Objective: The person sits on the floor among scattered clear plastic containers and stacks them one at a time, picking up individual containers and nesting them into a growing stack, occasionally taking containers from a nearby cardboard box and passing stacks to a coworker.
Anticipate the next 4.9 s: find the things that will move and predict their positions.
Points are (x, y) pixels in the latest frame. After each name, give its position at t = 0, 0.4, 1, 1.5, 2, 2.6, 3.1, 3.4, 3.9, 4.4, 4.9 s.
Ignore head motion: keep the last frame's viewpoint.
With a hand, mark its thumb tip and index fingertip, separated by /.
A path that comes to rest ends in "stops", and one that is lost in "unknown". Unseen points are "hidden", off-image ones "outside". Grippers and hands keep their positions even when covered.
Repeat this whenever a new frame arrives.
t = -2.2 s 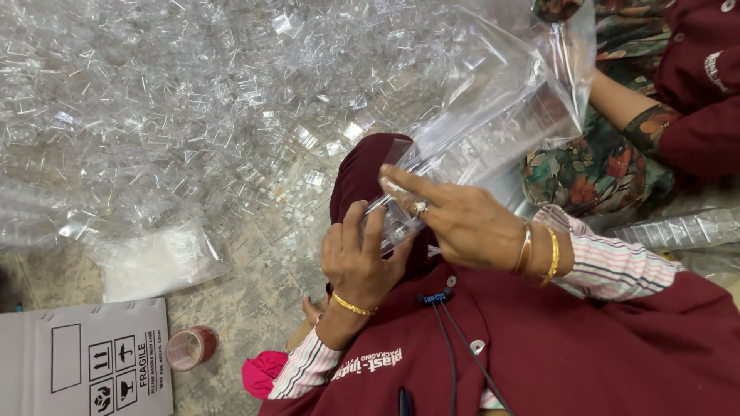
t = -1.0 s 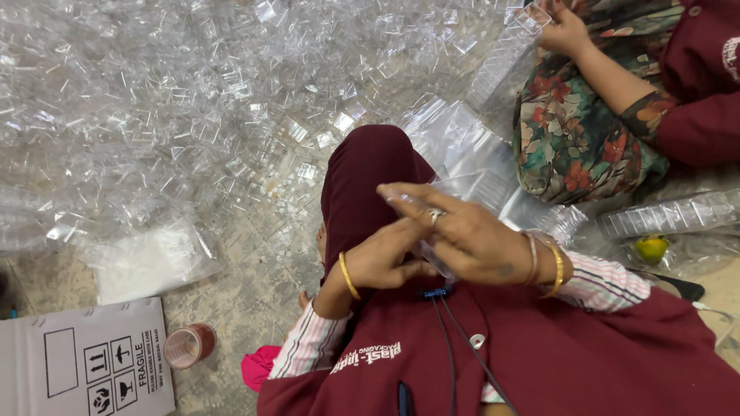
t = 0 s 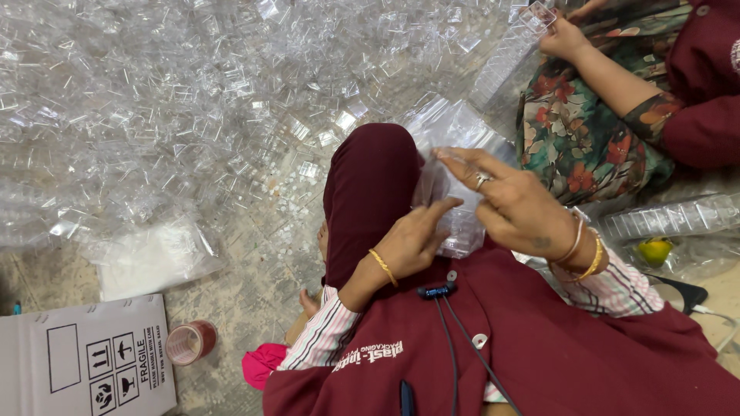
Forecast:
clear plastic bag: (451, 208) (456, 212) (454, 212) (453, 209) (461, 217) (468, 217) stops
long stack of clear containers: (509, 55) (509, 55) (509, 55) (509, 55) (509, 55) (509, 55) (499, 48) (506, 59) (436, 99) (441, 156) (340, 171)
left hand: (446, 235)/(458, 199) (447, 235)/(465, 217) (437, 236)/(458, 210) (444, 251)/(451, 230) (451, 251)/(458, 232) (454, 275)/(473, 244) (463, 274)/(477, 247) (457, 261)/(472, 228) (479, 206)/(455, 160) (429, 229)/(396, 176) (390, 229)/(333, 187)
right hand: (486, 203)/(439, 152) (493, 201)/(444, 158) (482, 200)/(434, 160) (467, 189)/(424, 159) (436, 196)/(423, 185) (488, 105)/(508, 93) (476, 91)/(503, 72) (479, 101)/(490, 88) (493, 110)/(516, 73) (516, 118)/(542, 179) (453, 219)/(452, 193)

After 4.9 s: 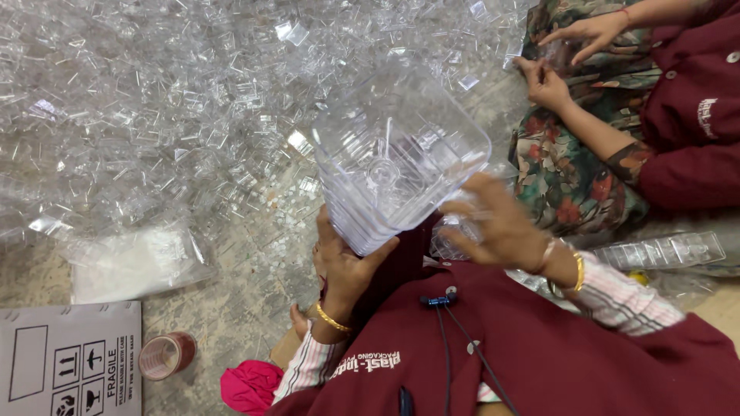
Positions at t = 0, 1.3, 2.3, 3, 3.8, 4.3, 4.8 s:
long stack of clear containers: (387, 168) (346, 193) (240, 241) (238, 232) (321, 165) (318, 152) (334, 175)
clear plastic container: hidden hidden hidden (372, 119) (321, 106) (383, 72) (423, 37)
left hand: (394, 244)/(341, 199) (367, 260)/(327, 224) (310, 283)/(293, 264) (309, 276)/(281, 252) (311, 263)/(263, 242) (339, 254)/(290, 228) (338, 248)/(288, 226)
right hand: (455, 238)/(456, 213) (459, 204)/(458, 181) (351, 181)/(358, 170) (367, 135)/(382, 132) (308, 153)/(323, 71) (380, 88)/(367, 30) (445, 15)/outside

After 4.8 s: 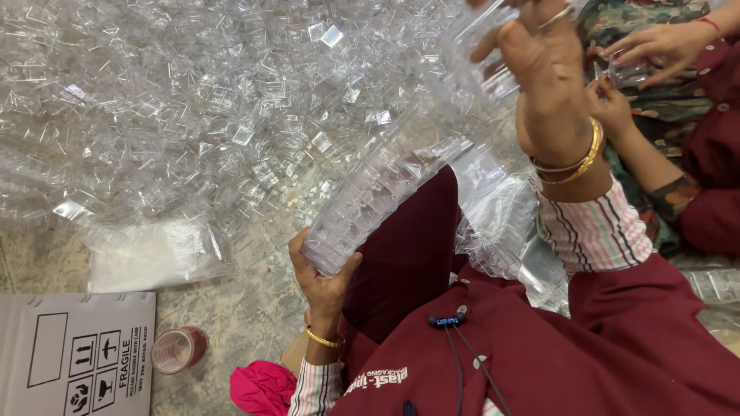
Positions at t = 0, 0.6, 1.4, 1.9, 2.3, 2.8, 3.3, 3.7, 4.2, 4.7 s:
clear plastic bag: (488, 245) (488, 245) (481, 236) (520, 216) (538, 228) (508, 215) (498, 229) (463, 265) (460, 238) (448, 238)
long stack of clear containers: (376, 191) (354, 180) (336, 188) (354, 195) (384, 245) (422, 296) (391, 229) (383, 291) (435, 253) (437, 251)
left hand: (359, 257)/(311, 231) (356, 253)/(313, 226) (346, 263)/(295, 232) (352, 267)/(305, 232) (353, 287)/(312, 245) (359, 301)/(328, 254) (330, 291)/(284, 257) (368, 353)/(328, 295) (399, 296)/(385, 276) (386, 283)/(369, 252)
right hand: (508, 35)/outside (531, 152)/(503, 28) (465, 250)/(457, 236) (555, 185)/(540, 174) (556, 203)/(544, 152) (553, 219)/(517, 137) (543, 227)/(485, 156) (470, 272)/(410, 218) (420, 303)/(376, 253) (395, 311)/(357, 263)

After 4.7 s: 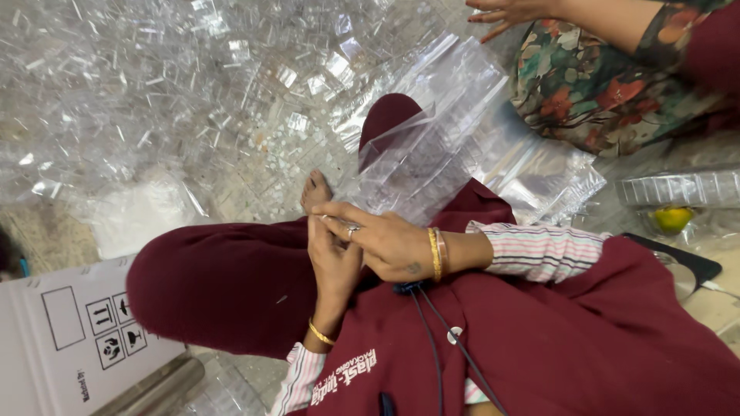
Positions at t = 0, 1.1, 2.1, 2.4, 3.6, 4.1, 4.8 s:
clear plastic bag: (407, 173) (393, 176) (398, 170) (399, 168) (446, 176) (424, 193) (416, 184)
long stack of clear containers: (405, 185) (403, 194) (414, 172) (422, 168) (462, 163) hidden hidden
left hand: (355, 226)/(327, 197) (359, 210)/(341, 185) (363, 209)/(348, 186) (367, 220)/(365, 197) (420, 220)/(413, 204) (400, 221)/(397, 202) (344, 80)/(338, 56)
right hand: (367, 252)/(315, 212) (348, 258)/(299, 222) (362, 226)/(313, 180) (363, 216)/(314, 170) (409, 195)/(367, 163) (383, 184)/(363, 168) (364, 182)/(357, 169)

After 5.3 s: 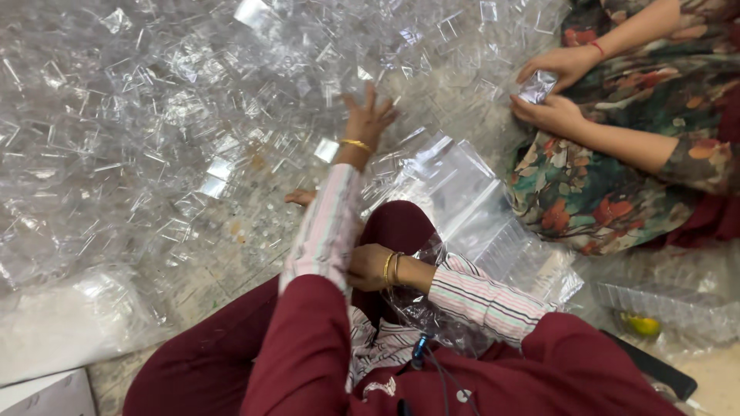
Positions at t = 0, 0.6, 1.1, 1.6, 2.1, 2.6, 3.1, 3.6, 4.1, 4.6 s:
short stack of clear containers: hidden hidden hidden (320, 263) (317, 277) (326, 280) (333, 286) (346, 280) (353, 227) (349, 227)
clear plastic container: hidden hidden (208, 207) (244, 274) (303, 276) hidden hidden hidden hidden hidden
left hand: (385, 122)/(400, 109) (294, 172)/(291, 147) (234, 203)/(233, 198) (246, 279)/(224, 257) (303, 280)/(291, 250) (319, 281)/(322, 258) (329, 286)/(296, 269) (334, 291)/(329, 278) (292, 224)/(271, 191) (286, 210)/(271, 193)
right hand: (347, 280)/(344, 269) (346, 265)/(329, 251) (321, 234)/(317, 190) (326, 293)/(320, 237) (323, 306)/(311, 241) (337, 305)/(329, 229) (350, 311)/(329, 233) (361, 297)/(330, 264) (353, 242)/(344, 206) (350, 232)/(341, 205)

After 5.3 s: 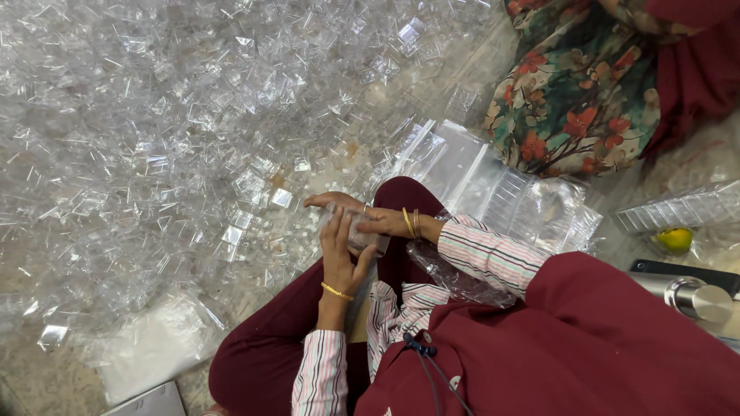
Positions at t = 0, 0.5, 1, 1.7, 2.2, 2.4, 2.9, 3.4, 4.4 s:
short stack of clear containers: (364, 229) (358, 215) (362, 221) (359, 229) (362, 222) (359, 223) (358, 222) (364, 237) (364, 267)
clear plastic container: hidden (265, 238) (269, 238) (337, 217) hidden hidden hidden hidden hidden
left hand: (371, 247)/(347, 218) (293, 247)/(258, 230) (292, 250)/(281, 232) (346, 234)/(338, 218) (306, 229)/(280, 212) (301, 264)/(272, 244) (293, 245)/(264, 233) (294, 244)/(279, 210) (323, 286)/(324, 248)
right hand: (362, 227)/(323, 202) (365, 205)/(347, 192) (364, 204)/(344, 195) (361, 217)/(335, 204) (368, 210)/(350, 198) (365, 211)/(350, 198) (363, 213)/(347, 199) (358, 232)/(341, 215) (365, 262)/(340, 239)

